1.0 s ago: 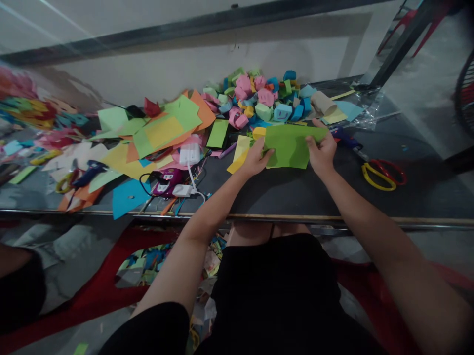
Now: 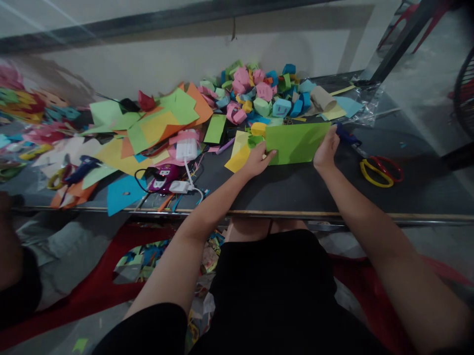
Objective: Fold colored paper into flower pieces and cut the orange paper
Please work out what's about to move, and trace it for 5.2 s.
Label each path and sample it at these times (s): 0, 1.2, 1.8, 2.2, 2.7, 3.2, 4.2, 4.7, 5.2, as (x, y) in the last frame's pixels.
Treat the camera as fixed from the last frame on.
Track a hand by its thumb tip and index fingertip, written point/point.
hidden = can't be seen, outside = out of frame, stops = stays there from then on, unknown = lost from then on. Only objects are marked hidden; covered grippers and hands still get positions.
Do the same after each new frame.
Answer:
small green paper sheet: (295, 144) (289, 155) (287, 155) (288, 179) (295, 182) (289, 183) (317, 174) stops
pale yellow paper sheet: hidden (284, 138) (282, 141) (281, 167) (288, 167) (284, 168) hidden hidden (292, 178)
bright yellow paper sheet: (159, 126) (159, 126) (159, 126) (159, 126) (163, 118) (199, 131) (291, 164) (283, 165) (278, 169)
left hand: (275, 150)/(272, 149) (252, 134)/(252, 124) (266, 144)/(261, 145) unknown
right hand: (319, 129)/(301, 126) (292, 137)/(294, 138) (289, 145)/(294, 144) (289, 166)/(298, 166) (298, 163)/(299, 143) (296, 165)/(287, 164) (303, 148)/(301, 148) (299, 159)/(299, 157) (295, 193)/(295, 165)

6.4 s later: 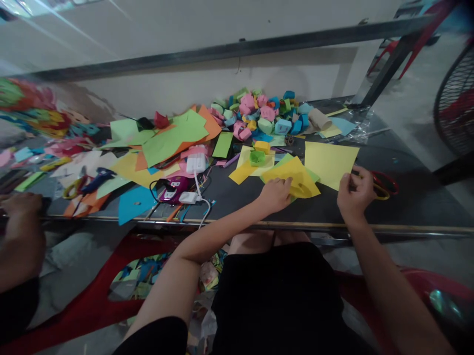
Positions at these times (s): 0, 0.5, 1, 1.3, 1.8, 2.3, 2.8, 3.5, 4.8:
small green paper sheet: (298, 171) (298, 171) (298, 171) (298, 171) (282, 177) (280, 163) (276, 169) (282, 161) (282, 161)
pale yellow paper sheet: (330, 163) (301, 179) (294, 175) (316, 181) (323, 182) stops
bright yellow paper sheet: (292, 177) (279, 191) (269, 199) (262, 211) (260, 202) (254, 182) (243, 178) (246, 174) (246, 174)
left hand: (288, 194)/(290, 180) (285, 212)/(278, 194) (284, 208)/(283, 188) (272, 215)/(275, 193) (267, 196)/(267, 179) (262, 190)/(263, 179) (259, 185)/(262, 182) (194, 142)/(186, 140) unknown
right hand: (345, 174)/(350, 166) (322, 187)/(315, 187) (297, 199)/(291, 188) (310, 192)/(309, 189) (276, 201)/(273, 186) (272, 183)/(272, 174) (272, 187)/(270, 174) (275, 183)/(272, 175) (280, 183)/(276, 180)

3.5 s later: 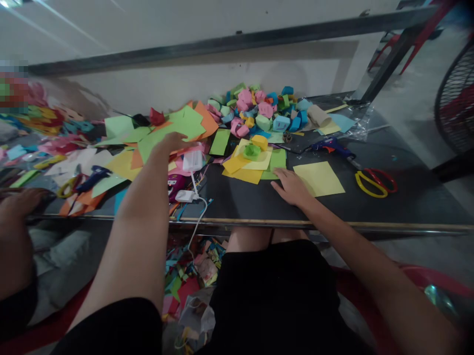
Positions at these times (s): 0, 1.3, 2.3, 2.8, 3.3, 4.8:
pale yellow paper sheet: (319, 179) (319, 179) (319, 179) (394, 166) (282, 181) (283, 179)
large orange paper sheet: (207, 121) hidden (277, 181) (286, 166) (291, 160) (287, 157)
right hand: (273, 181)/(270, 172) (277, 181)/(274, 178) (323, 218)/(322, 199) (371, 207)/(371, 191) (283, 201)/(273, 195) (279, 184)/(271, 171)

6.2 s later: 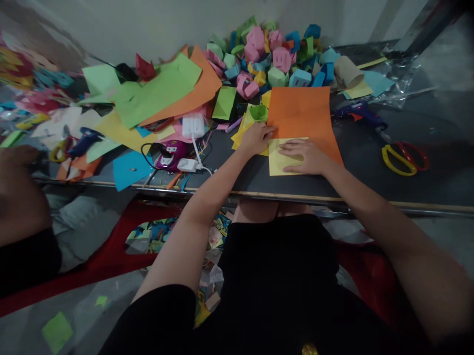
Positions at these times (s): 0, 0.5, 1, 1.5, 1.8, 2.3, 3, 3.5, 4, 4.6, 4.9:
left hand: (269, 132)/(274, 128) (269, 133)/(275, 128) (269, 133)/(275, 128) (270, 133)/(274, 128) (270, 132)/(274, 128) (271, 133)/(275, 128) (270, 133)/(274, 128) (269, 133)/(274, 128) (270, 132)/(274, 128) (282, 154)/(284, 146) (282, 168)/(285, 145)

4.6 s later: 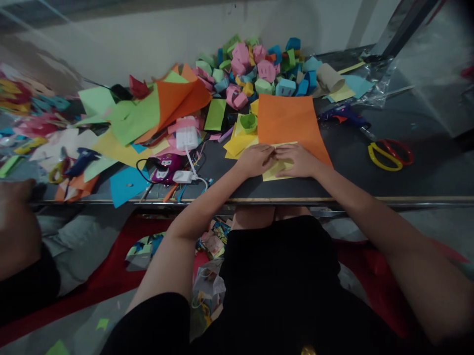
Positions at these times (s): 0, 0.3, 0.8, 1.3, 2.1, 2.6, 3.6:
pale yellow paper sheet: (280, 163) (279, 163) (284, 160) (274, 171) (270, 165) (272, 167) (262, 160)
large orange paper sheet: (292, 132) (291, 131) (294, 133) (282, 135) (282, 134) (281, 133) (280, 130)
left hand: (273, 159)/(275, 151) (275, 172)/(276, 150) (278, 173)/(273, 159) (278, 175)/(284, 162) (278, 174)/(276, 143) (276, 173)/(275, 148) (298, 179)/(304, 173)
right hand: (275, 176)/(267, 157) (276, 166)/(271, 151) (314, 139)/(313, 144) (303, 156)/(289, 147) (294, 166)/(281, 150) stops

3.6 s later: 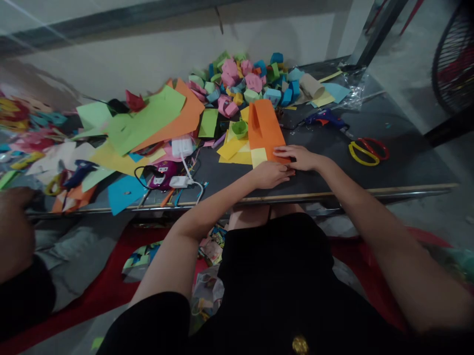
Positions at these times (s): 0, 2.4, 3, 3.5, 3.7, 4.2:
pale yellow paper sheet: (259, 157) (259, 157) (259, 157) (259, 157) (259, 157) (246, 166)
large orange paper sheet: (268, 134) (267, 152) (263, 144) (264, 145) (263, 145) (272, 153)
left hand: (288, 178)/(293, 173) (281, 190)/(284, 191) (281, 185)/(286, 182) unknown
right hand: (283, 164)/(270, 154) (265, 137)/(277, 117) (276, 153)/(279, 133) (272, 127)/(268, 105) (268, 123)/(269, 97) (269, 170)/(262, 157)

